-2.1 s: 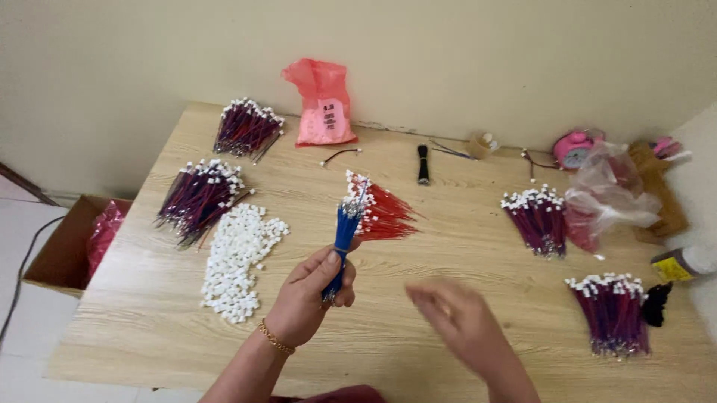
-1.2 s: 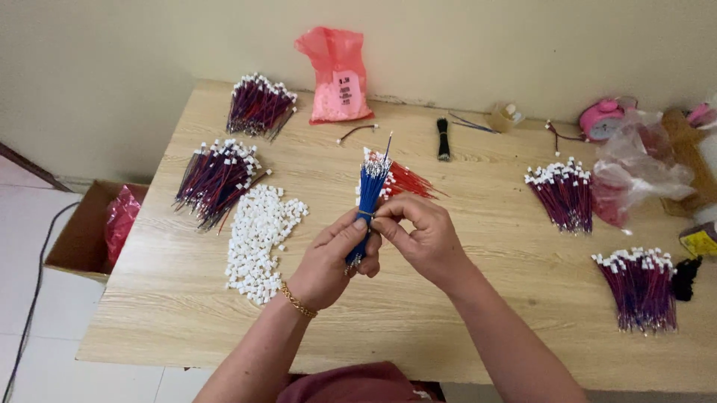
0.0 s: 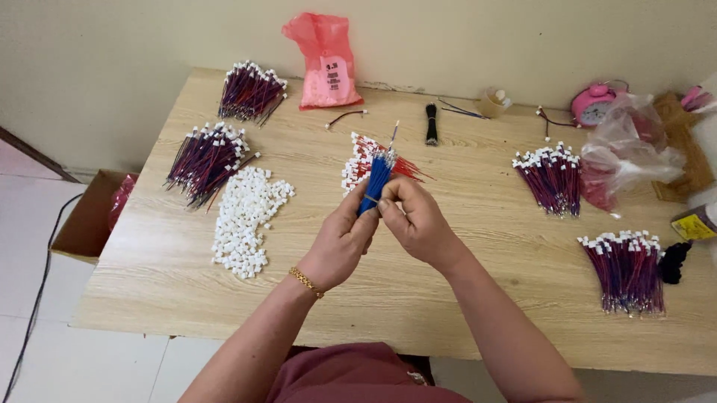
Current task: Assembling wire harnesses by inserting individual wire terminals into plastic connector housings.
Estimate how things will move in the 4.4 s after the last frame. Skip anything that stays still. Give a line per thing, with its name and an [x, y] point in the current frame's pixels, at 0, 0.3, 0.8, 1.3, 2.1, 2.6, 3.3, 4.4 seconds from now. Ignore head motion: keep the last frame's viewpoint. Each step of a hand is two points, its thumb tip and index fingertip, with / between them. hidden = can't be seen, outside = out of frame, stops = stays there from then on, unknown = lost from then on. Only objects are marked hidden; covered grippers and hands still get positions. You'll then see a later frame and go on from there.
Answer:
large bundle of blue wires: [373, 193] [373, 194] [364, 192] [353, 188] [347, 242] [307, 228] [338, 253] [363, 240]
left hand: [370, 214]/[377, 183] [372, 214]/[382, 192] [363, 215]/[359, 179] [354, 209]/[351, 178] [340, 247]/[344, 225] [313, 245]/[326, 228] [331, 267]/[344, 245] [404, 237]/[406, 228]
right hand: [382, 202]/[383, 207] [381, 201]/[381, 208] [367, 201]/[374, 205] [370, 192]/[375, 198] [393, 182]/[384, 188] [383, 191]/[370, 194] [408, 163]/[407, 165] [415, 196]/[412, 194]

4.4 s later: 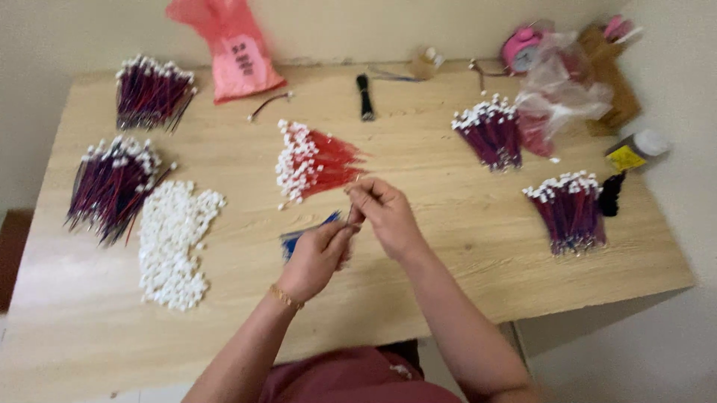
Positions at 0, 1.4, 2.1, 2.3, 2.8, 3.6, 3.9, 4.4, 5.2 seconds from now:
large bundle of blue wires: [308, 236] [308, 236] [308, 236] [308, 236] [308, 236] [307, 243] [311, 245] [313, 259] [424, 220]
left hand: [352, 235]/[355, 223] [303, 191]/[306, 188] [300, 256]/[306, 248] [295, 261]/[300, 254] [287, 259]/[291, 259] [268, 216]/[267, 209] [287, 209]/[282, 202] [275, 217]/[272, 210] [275, 224]/[272, 218]
right hand: [357, 188]/[353, 186] [340, 183]/[332, 171] [326, 220]/[323, 214] [328, 216]/[326, 213] [333, 214]/[335, 206] [313, 222]/[314, 219] [302, 239]/[306, 237] [309, 255]/[307, 244] [415, 219]/[423, 210]

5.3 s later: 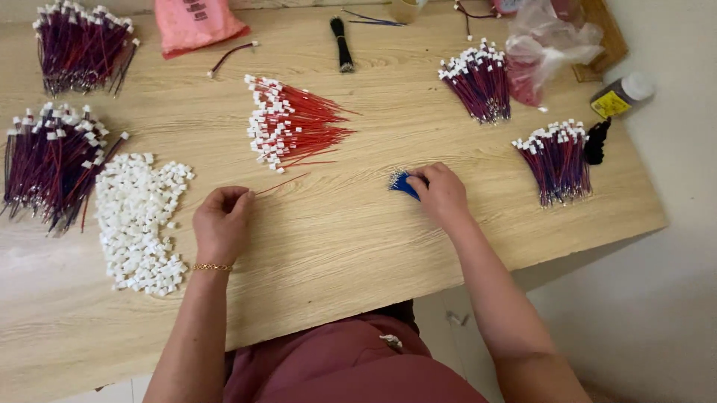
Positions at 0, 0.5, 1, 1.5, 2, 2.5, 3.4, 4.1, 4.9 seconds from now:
small bunch of blue wires: hidden [470, 134] [451, 155] [460, 152] [447, 208] [410, 208] [297, 212] [297, 218] [302, 215]
red wire with white connector: [279, 185] [272, 183] [278, 182] [280, 190] [290, 194] [288, 210] [284, 216] [284, 221] [290, 213]
left hand: [252, 197]/[247, 191] [241, 197]/[243, 190] [252, 203]/[252, 195] [255, 211]/[254, 202] [262, 215]/[263, 206] [265, 220]/[264, 210] [264, 221]/[271, 211] [267, 224]/[273, 215] [276, 221]/[281, 213]
right hand: [409, 177]/[415, 171] [465, 136]/[461, 139] [443, 152]/[447, 149] [454, 156]/[459, 159] [440, 219]/[441, 209] [399, 215]/[403, 212] [283, 215]/[288, 213] [285, 224]/[292, 224] [291, 222]/[297, 220]

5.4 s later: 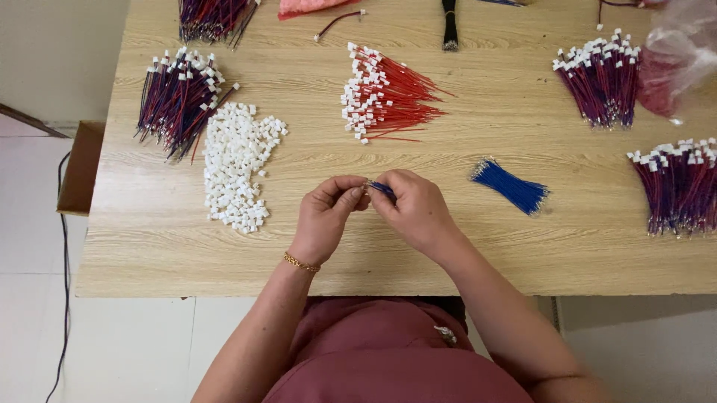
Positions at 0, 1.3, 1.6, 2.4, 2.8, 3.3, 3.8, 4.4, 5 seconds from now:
small bunch of blue wires: [383, 189] [425, 147] [409, 143] [396, 189] [404, 188] [399, 194] [388, 195] [425, 152] [410, 161]
red wire with white connector: [367, 187] [384, 215] stops
red wire with white connector: hidden [393, 139] [384, 140] [372, 184] [380, 189] [375, 195] [374, 196] [380, 193] [380, 193]
left hand: [358, 190]/[362, 182] [371, 157]/[369, 145] [368, 148]/[366, 142] [370, 188]/[371, 183] [367, 186]/[377, 183] [365, 187]/[376, 189] [369, 193]/[374, 193] [352, 165]/[350, 155] [357, 154]/[356, 152]
right hand: [374, 191]/[378, 191] [425, 148]/[421, 154] [409, 145]/[403, 147] [381, 193]/[380, 188] [392, 192]/[395, 187] [386, 200]/[390, 195] [380, 198]/[385, 195] [423, 153]/[417, 156] [403, 166]/[401, 163]

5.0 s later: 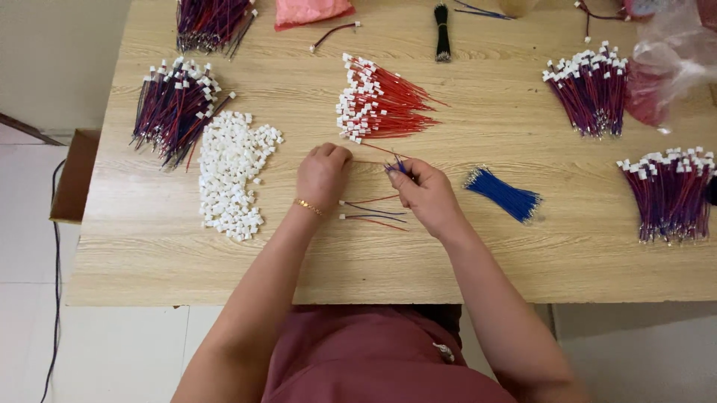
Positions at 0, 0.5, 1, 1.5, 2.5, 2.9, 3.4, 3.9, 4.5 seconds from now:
small bunch of blue wires: [401, 169] [396, 197] [401, 197] [396, 200] [389, 198] [387, 199] [388, 180] [381, 145] [379, 169]
red wire with white connector: [369, 161] [387, 187] [376, 202] [374, 205] [371, 202] [370, 201] [371, 203] [378, 207] hidden
red wire with white connector: [383, 149] [383, 149] [383, 149] [383, 149] [383, 149] [383, 149] [383, 149] [367, 147] [369, 187]
left hand: [349, 162]/[348, 160] [370, 195]/[368, 184] [364, 200]/[368, 188] [364, 203]/[370, 191] [362, 200]/[366, 192] [363, 201]/[367, 192] [353, 201]/[356, 193] [342, 168]/[341, 158] [354, 176]/[357, 168]
right hand: [393, 174]/[392, 171] [382, 199]/[384, 194] [389, 198]/[393, 194] [382, 206]/[391, 203] [377, 202]/[385, 202] [378, 203]/[386, 203] [379, 188]/[380, 189] [375, 156]/[385, 153] [375, 176]/[374, 175]

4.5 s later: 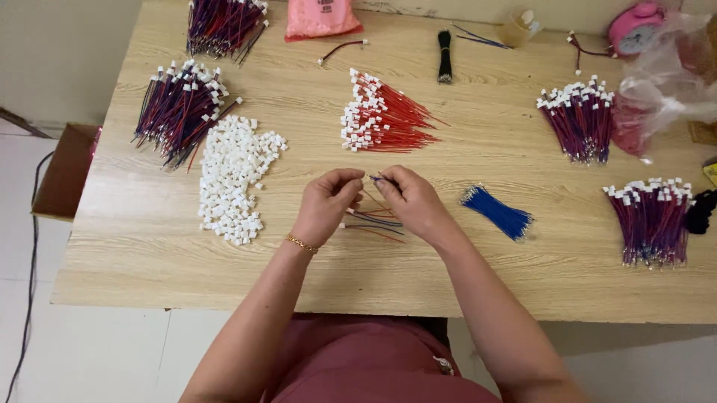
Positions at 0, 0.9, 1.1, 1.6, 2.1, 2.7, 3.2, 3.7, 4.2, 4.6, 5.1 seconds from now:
small bunch of blue wires: [384, 179] [392, 186] [393, 190] [395, 192] [388, 195] [385, 198] [385, 196] [380, 198] [418, 159] [400, 162] [395, 187]
red wire with white connector: hidden hidden hidden hidden hidden hidden hidden hidden [375, 152] [370, 151] [370, 180]
left hand: [358, 184]/[361, 176] [362, 188]/[363, 185] [355, 189]/[361, 182] [358, 192]/[365, 182] [351, 196]/[358, 186] [351, 200]/[358, 192] [351, 199]/[357, 191] [354, 198]/[361, 191] [351, 160]/[344, 146] [343, 151]/[345, 140] [358, 183]/[360, 168]
right hand: [380, 185]/[379, 185] [375, 187]/[376, 187] [375, 192]/[377, 191] [379, 195]/[385, 196] [374, 200]/[382, 201] [373, 206]/[382, 206] [375, 206]/[383, 207] [368, 204]/[375, 200] [411, 160]/[408, 161] [399, 165]/[388, 167] [386, 187]/[384, 185]

